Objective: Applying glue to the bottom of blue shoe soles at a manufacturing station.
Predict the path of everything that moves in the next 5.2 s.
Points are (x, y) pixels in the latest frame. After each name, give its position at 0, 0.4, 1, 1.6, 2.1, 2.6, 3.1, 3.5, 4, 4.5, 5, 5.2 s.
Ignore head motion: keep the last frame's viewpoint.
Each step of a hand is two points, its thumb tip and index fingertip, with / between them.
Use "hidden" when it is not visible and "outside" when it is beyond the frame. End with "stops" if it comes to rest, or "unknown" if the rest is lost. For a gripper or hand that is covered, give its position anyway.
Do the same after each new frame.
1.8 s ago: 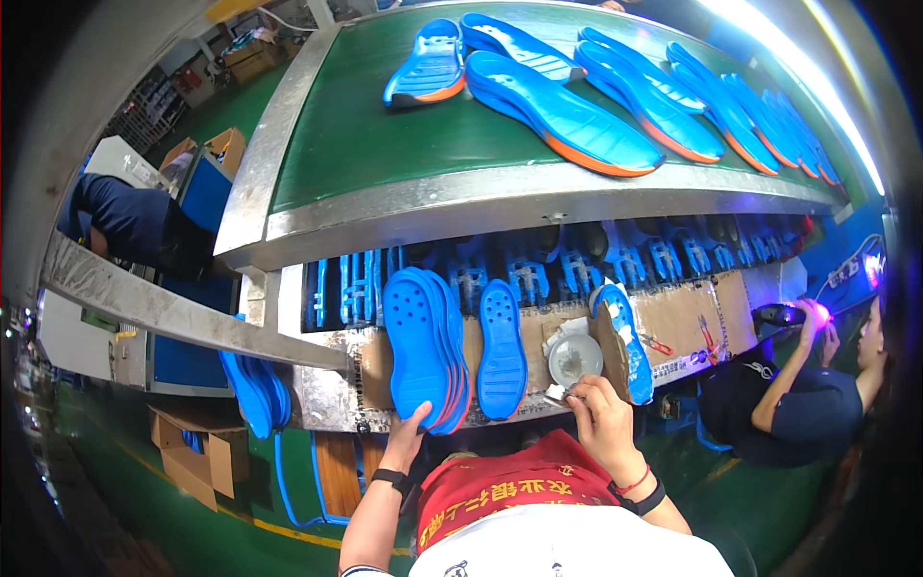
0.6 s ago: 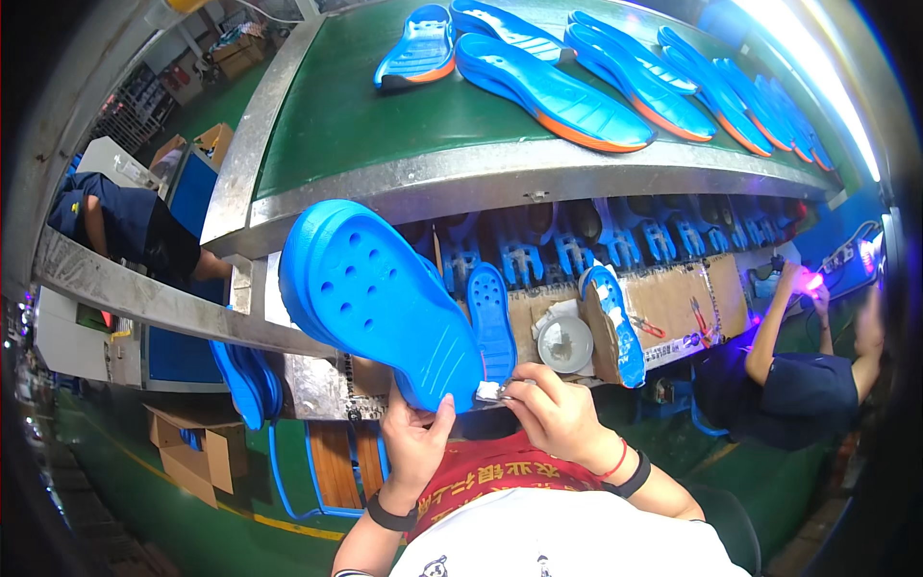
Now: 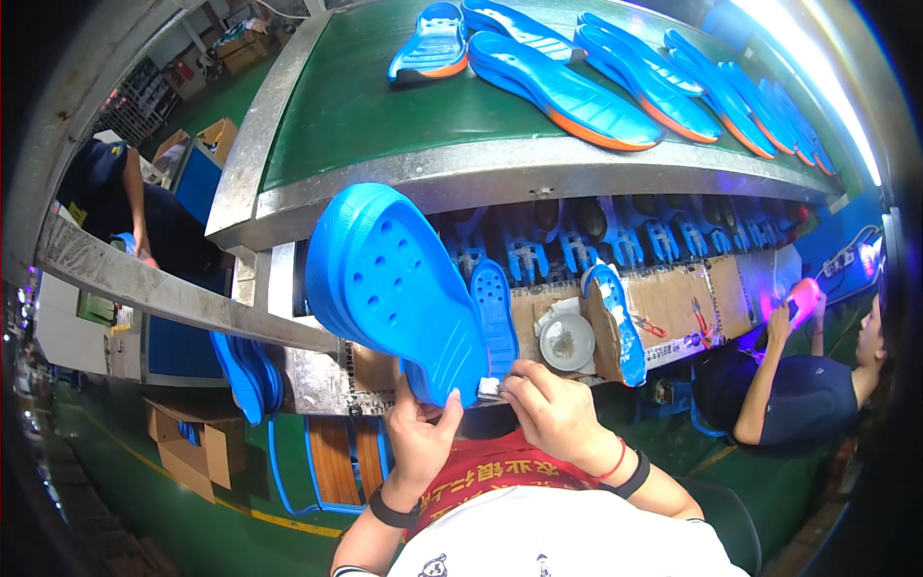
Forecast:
small white glue applicator: (490, 387) (547, 366) (557, 374) (512, 370) (461, 369) (497, 378) (529, 384) (542, 383) (565, 351) (565, 350) (573, 364) (545, 382)
blue shoe sole: (401, 296) (424, 264) hidden hidden hidden hidden hidden hidden (383, 42) stops
blue shoe sole: (239, 375) (239, 375) hidden hidden hidden hidden (352, 431) (345, 356) (344, 347) (341, 360) (411, 286) (438, 271)
left hand: (456, 393)/(433, 367) (466, 370)/(416, 322) (274, 119)/(277, 103) (240, 380)/(244, 377) (274, 332)/(284, 330) (371, 321)/(377, 315) (365, 464)/(365, 455) (352, 402)/(356, 396) (333, 389)/(326, 392) (361, 429)/(336, 390) (465, 392)/(439, 359) (483, 387)/(457, 360)
right hand: (513, 396)/(513, 385) (567, 378)/(573, 368) (574, 383)/(580, 375) (521, 377)/(530, 369) (471, 380)/(471, 370) (490, 376)/(490, 371) (540, 390)/(541, 383) (554, 388)/(559, 384) (575, 365)/(576, 357) (566, 360)/(572, 355) (581, 372)/(585, 363) (565, 393)/(571, 382)

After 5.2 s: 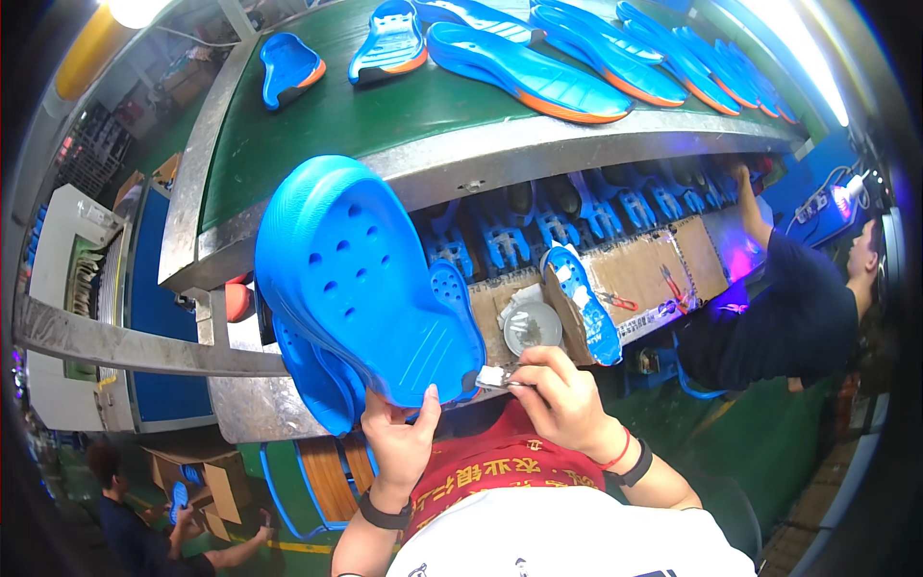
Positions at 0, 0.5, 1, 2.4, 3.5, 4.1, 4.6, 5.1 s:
small white glue applicator: (493, 376) (473, 384) (510, 350) (540, 345) (473, 381) (442, 396) (449, 381) (512, 353)
blue shoe sole: (372, 281) (379, 288) (389, 268) (399, 101) stops
blue shoe sole: (317, 378) (317, 378) (317, 378) (317, 378) (324, 335) (328, 307) (334, 305) (279, 224)
left hand: (432, 390)/(402, 367) (432, 396)/(405, 372) (438, 381)/(394, 342) (369, 281)/(302, 237) (386, 415)/(354, 381) (404, 405)/(371, 380) (408, 406)/(376, 380) (299, 283)/(280, 259)
right hand: (517, 385)/(520, 374) (495, 391)/(497, 380) (535, 362)/(537, 350) (560, 352)/(562, 346) (498, 385)/(499, 375) (467, 401)/(466, 389) (473, 389)/(471, 377) (533, 361)/(534, 353)

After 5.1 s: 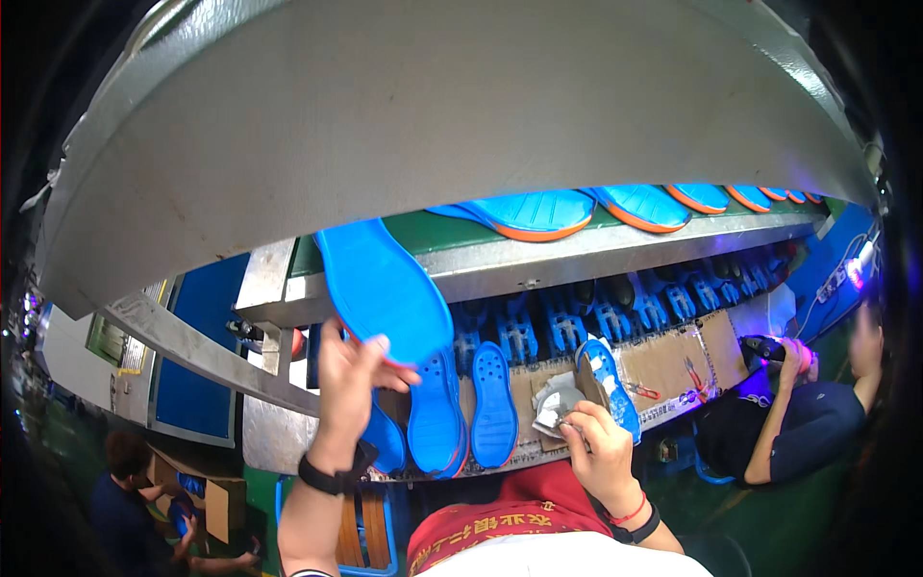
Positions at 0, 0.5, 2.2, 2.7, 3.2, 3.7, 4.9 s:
small white glue applicator: (549, 420) (551, 416) (514, 441) (513, 438) (546, 419) (566, 426) (519, 444)
blue shoe sole: (382, 288) (396, 219) stops
blue shoe sole: (434, 411) (434, 411) (443, 339) (452, 342) (448, 334) hidden (376, 152)
left hand: (384, 339)/(366, 315) (392, 386)/(366, 363) (479, 438)/(445, 401) (482, 439)/(449, 402) (480, 426)/(439, 393) (340, 188)/(344, 182) (346, 452)/(341, 452)
right hand: (566, 428)/(568, 421) (556, 426)/(561, 421) (533, 452)/(536, 442) (530, 449)/(533, 439) (564, 428)/(568, 418) (581, 435)/(586, 429) (535, 451)/(539, 444)

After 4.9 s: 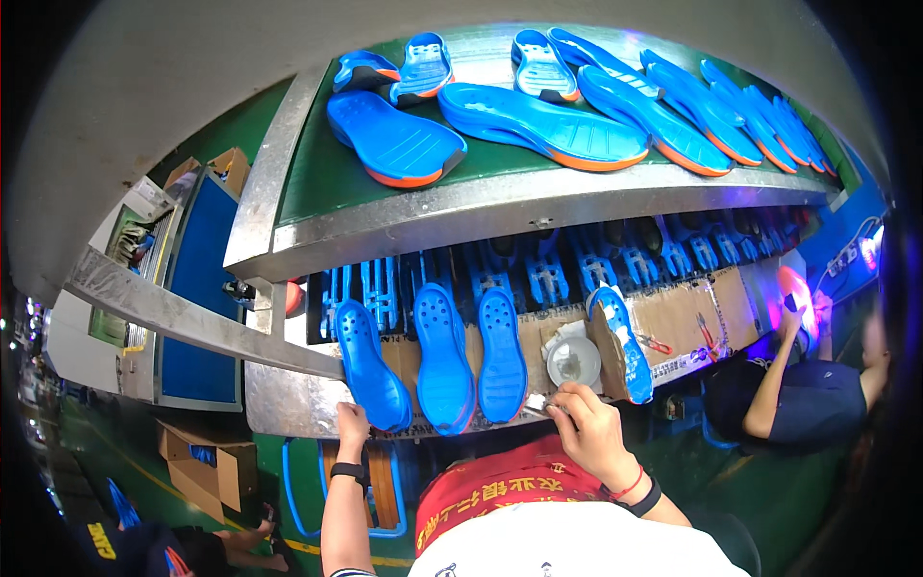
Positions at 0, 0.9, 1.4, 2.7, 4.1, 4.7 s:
small white glue applicator: (537, 402) (506, 405) (503, 409) (557, 389) (492, 409) (496, 409)
blue shoe sole: (371, 366) (400, 312) (409, 305) (347, 166) stops
blue shoe sole: (443, 358) (443, 358) (443, 358) (443, 358) (399, 312) (407, 314)
left hand: (356, 406)/(350, 406) (462, 417)/(435, 391) (468, 416)/(445, 397) (386, 319)/(365, 301) (459, 418)/(421, 384) (463, 421)/(432, 388)
right hand: (553, 410)/(557, 402) (525, 419)/(528, 407) (523, 420)/(526, 408) (573, 398)/(578, 391) (511, 421)/(514, 409) (515, 421)/(516, 408)

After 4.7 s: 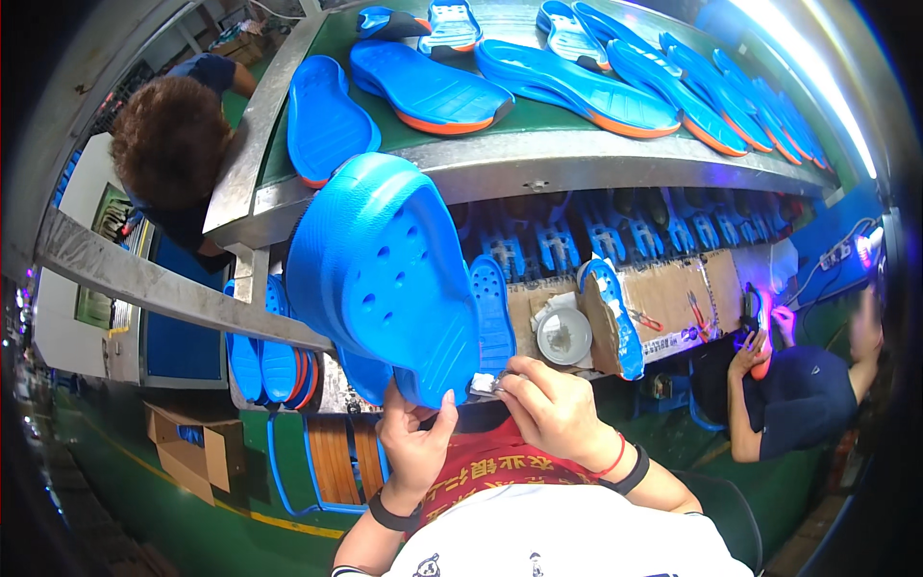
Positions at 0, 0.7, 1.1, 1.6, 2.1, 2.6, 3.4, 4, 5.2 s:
small white glue applicator: (485, 384) (559, 347) (566, 357) (549, 350) (554, 342) (560, 347) (505, 376) (517, 362) (544, 367)
blue shoe sole: (387, 281) (402, 182) (389, 125) (377, 67) (368, 23) stops
blue shoe sole: hidden (442, 342) (442, 342) (442, 342) (432, 329) (394, 297) (425, 246) (435, 248) hidden
left hand: (449, 397)/(414, 362) (407, 258)/(366, 215) (301, 64)/(303, 56) (411, 311)/(400, 290) (408, 377)/(399, 365) (444, 399)/(415, 358) (473, 375)/(446, 342) (477, 378)/(450, 342) (220, 114)/(221, 111)
right hand: (505, 396)/(507, 382) (577, 358)/(583, 350) (584, 368)/(591, 363) (560, 357)/(566, 355) (557, 351)/(564, 347) (561, 354)/(567, 349) (526, 391)/(530, 378) (535, 377)/(539, 366) (562, 377)/(567, 371)

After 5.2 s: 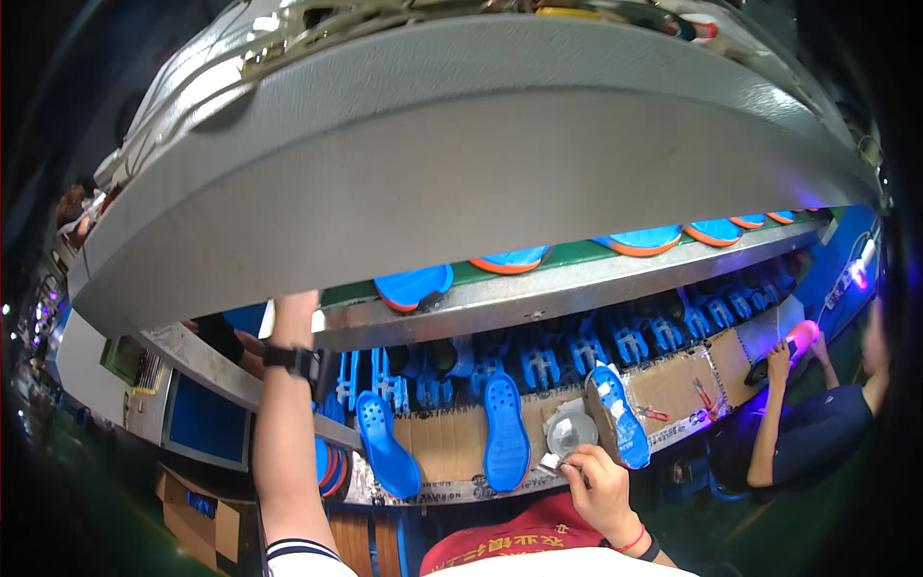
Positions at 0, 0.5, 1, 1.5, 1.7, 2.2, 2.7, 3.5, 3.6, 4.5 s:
small white glue applicator: (551, 462) (546, 458) (525, 465) (498, 468) (495, 473) (508, 459) (540, 453) (549, 456) (548, 456) (532, 465)
blue shoe sole: (387, 446) (387, 446) (384, 416) (431, 382) (442, 385) (442, 381) (374, 336) (365, 303) stops
blue shoe sole: (505, 431) (505, 431) (505, 431) (505, 431) (505, 431) (505, 431) (505, 431) (505, 431) (516, 426) (503, 355)
left hand: (290, 234)/(290, 231) (399, 483)/(390, 483) (430, 486)/(417, 464) (464, 473)/(454, 463) (465, 474)/(453, 464) (471, 474)/(456, 460) (372, 369)/(331, 339) (485, 484)/(475, 487) (490, 471)/(482, 474) (485, 460)/(469, 439)
right hand: (567, 469)/(571, 464) (563, 466)/(566, 460) (544, 471)/(547, 463) (517, 479)/(518, 468) (515, 480)/(518, 469) (526, 469)/(527, 459) (556, 460)/(561, 451) (563, 464)/(566, 458) (563, 463)/(567, 457) (550, 472)/(555, 462)

